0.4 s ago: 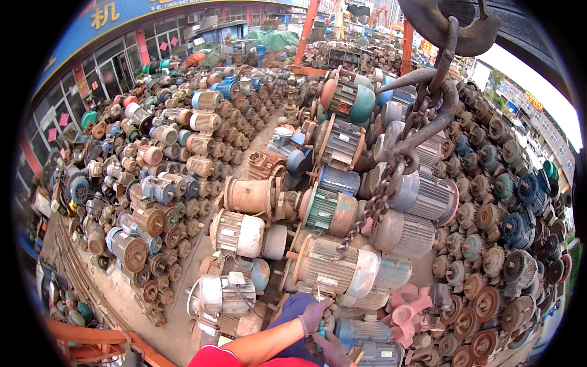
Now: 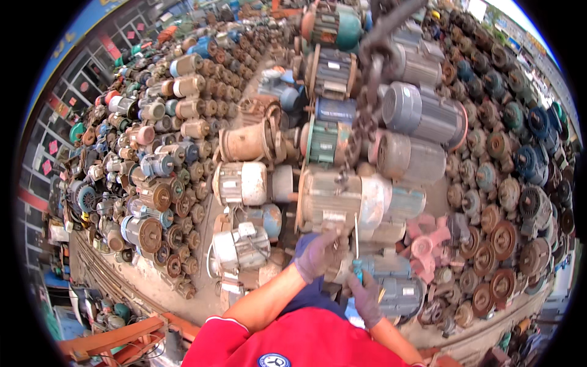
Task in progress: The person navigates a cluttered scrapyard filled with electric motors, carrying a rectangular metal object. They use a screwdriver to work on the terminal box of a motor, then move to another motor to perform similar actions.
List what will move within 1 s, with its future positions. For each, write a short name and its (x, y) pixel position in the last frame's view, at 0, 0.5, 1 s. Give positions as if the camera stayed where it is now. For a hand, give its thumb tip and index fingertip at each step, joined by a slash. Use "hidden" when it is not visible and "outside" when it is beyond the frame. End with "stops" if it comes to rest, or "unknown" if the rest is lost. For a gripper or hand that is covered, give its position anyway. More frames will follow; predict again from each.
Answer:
screwdriver with teal handle: (357, 260) (375, 272) (369, 275)
rectangular brass-colored metal object: (381, 295) (388, 283) (390, 282)
left hand: (335, 229)/(345, 229) (342, 232)/(362, 217) (342, 216)/(354, 206)
right hand: (350, 274)/(348, 270) (366, 290)/(367, 283) (367, 294)/(376, 279)

